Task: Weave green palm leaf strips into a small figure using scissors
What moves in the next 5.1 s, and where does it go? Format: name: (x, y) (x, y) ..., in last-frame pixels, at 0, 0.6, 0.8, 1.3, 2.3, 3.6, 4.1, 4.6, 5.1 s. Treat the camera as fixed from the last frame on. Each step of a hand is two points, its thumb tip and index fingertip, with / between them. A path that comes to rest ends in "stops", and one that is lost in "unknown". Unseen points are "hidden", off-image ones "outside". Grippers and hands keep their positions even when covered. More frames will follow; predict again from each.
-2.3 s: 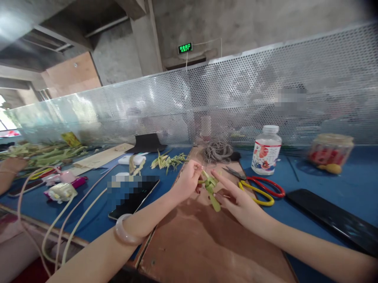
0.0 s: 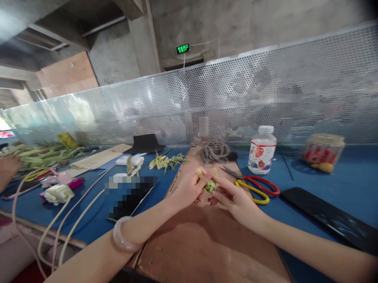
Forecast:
green woven palm leaf figure: (210, 186) (209, 179) (208, 177) (207, 180) (211, 186) (221, 179) (219, 178) (213, 187) (214, 190)
left hand: (211, 174)/(206, 184) (203, 169)/(202, 176) (200, 167)/(199, 174) (199, 164)/(196, 174) (214, 180)/(211, 188) (219, 192)/(222, 193) (216, 183)/(219, 180) (216, 182)/(214, 185) (218, 187)/(215, 188)
right hand: (213, 192)/(205, 174) (217, 188)/(213, 165) (219, 187)/(213, 163) (219, 192)/(211, 166) (217, 193)/(211, 172) (222, 181)/(222, 175) (221, 183)/(218, 172) (221, 186)/(214, 182) (219, 184)/(218, 187)

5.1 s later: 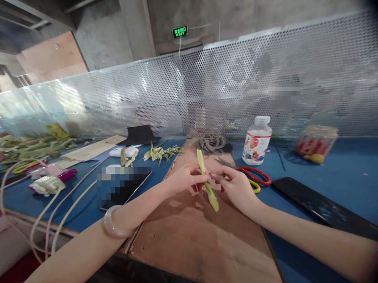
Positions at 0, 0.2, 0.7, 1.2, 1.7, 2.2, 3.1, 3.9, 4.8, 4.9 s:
green woven palm leaf figure: (206, 181) (204, 181) (209, 182) (212, 188) (205, 174) (204, 168) (208, 168) (214, 174) stops
left hand: (211, 178)/(208, 179) (210, 179)/(207, 179) (216, 187)/(214, 188) (218, 192)/(220, 190) (207, 167)/(204, 172) (210, 173)/(207, 169) (207, 171)/(210, 168) (209, 178)/(204, 186) stops
right hand: (212, 175)/(210, 178) (214, 172)/(210, 171) (208, 176)/(208, 176) (214, 178)/(214, 181) (218, 171)/(221, 166) (209, 180)/(213, 196) (215, 171)/(212, 173) (216, 167)/(220, 174) (218, 168)/(218, 172) (210, 176)/(211, 176)

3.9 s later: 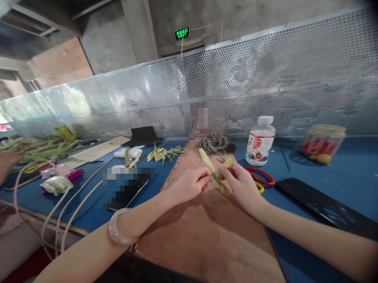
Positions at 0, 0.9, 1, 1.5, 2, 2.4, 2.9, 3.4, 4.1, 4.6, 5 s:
green woven palm leaf figure: (216, 175) (217, 174) (216, 174) (220, 176) (210, 179) (209, 180) (209, 180) (210, 180) (209, 179) (209, 181) (210, 183)
left hand: (211, 178)/(207, 186) (213, 177)/(211, 186) (211, 176)/(208, 186) (212, 178)/(210, 186) (210, 173)/(208, 181) (209, 172)/(208, 179) (208, 169)/(206, 178) (208, 170)/(206, 178) (211, 170)/(210, 176) (212, 174)/(214, 179) (213, 179)/(212, 182)
right hand: (219, 168)/(222, 174) (220, 168)/(221, 172) (212, 176)/(214, 176) (215, 174)/(214, 177) (208, 185)/(206, 174) (206, 187)/(206, 167) (206, 188)/(208, 177) (207, 187)/(209, 183) (207, 186)/(208, 181) (206, 188)/(206, 182) (218, 173)/(220, 187)

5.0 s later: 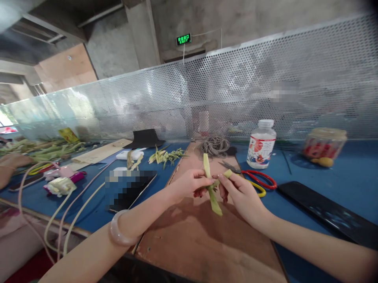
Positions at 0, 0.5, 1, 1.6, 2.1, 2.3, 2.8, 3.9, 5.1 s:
green woven palm leaf figure: (211, 186) (210, 189) (216, 197) (218, 192) (215, 187) (210, 184) (213, 185) (215, 178) (216, 176)
left hand: (215, 181)/(213, 185) (215, 186)/(213, 189) (219, 196)/(220, 198) (216, 185)/(218, 187) (210, 173)/(217, 186) (210, 173)/(218, 183) (212, 174)/(218, 177) (204, 162)/(209, 175) (215, 185)/(212, 174)
right hand: (219, 175)/(222, 189) (220, 173)/(218, 179) (214, 182)/(217, 196) (217, 183)/(208, 178) (215, 183)/(206, 173) (218, 185)/(206, 173) (216, 187)/(206, 185) (221, 177)/(213, 166) (219, 177)/(216, 174)

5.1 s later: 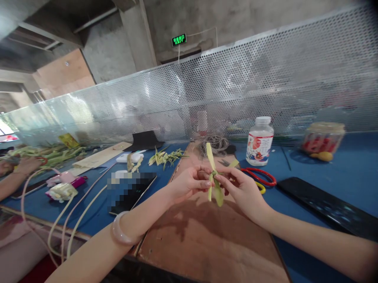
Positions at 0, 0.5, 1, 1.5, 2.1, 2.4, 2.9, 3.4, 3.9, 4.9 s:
green woven palm leaf figure: (214, 175) (215, 174) (213, 177) (212, 179) (211, 189) (211, 190) (210, 190) (211, 185) (212, 182) (214, 181)
left hand: (213, 184)/(210, 174) (217, 185)/(208, 173) (216, 187)/(213, 177) (211, 175)/(214, 173) (213, 179)/(218, 189) (212, 183)/(217, 193) (208, 196)/(214, 196) (213, 192)/(213, 188) (213, 189)/(212, 185) (212, 184)/(212, 183)
right hand: (217, 176)/(214, 174) (216, 177)/(215, 174) (215, 178)/(214, 176) (215, 180)/(211, 177) (217, 195)/(210, 193) (218, 194)/(209, 191) (218, 190)/(210, 188) (215, 191)/(208, 179) (212, 192)/(207, 176) (212, 188)/(208, 177)

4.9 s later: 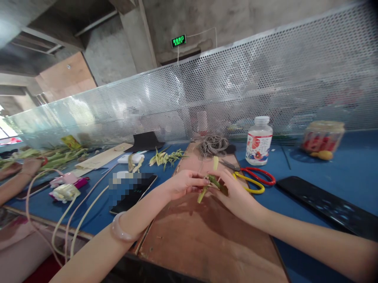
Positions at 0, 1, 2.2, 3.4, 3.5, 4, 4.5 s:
green woven palm leaf figure: (213, 181) (213, 179) (209, 173) (210, 180) (209, 180) (208, 172) (208, 171)
left hand: (211, 183)/(211, 182) (212, 183)/(211, 184) (209, 177)/(205, 171) (212, 182)/(211, 179) (213, 183)/(212, 179) (209, 176)/(206, 172) (206, 175)/(206, 168)
right hand: (212, 187)/(207, 176) (211, 185)/(205, 177) (217, 183)/(212, 167) (215, 179)/(211, 178) (215, 179)/(212, 178) (220, 171)/(222, 166) (217, 174)/(217, 176)

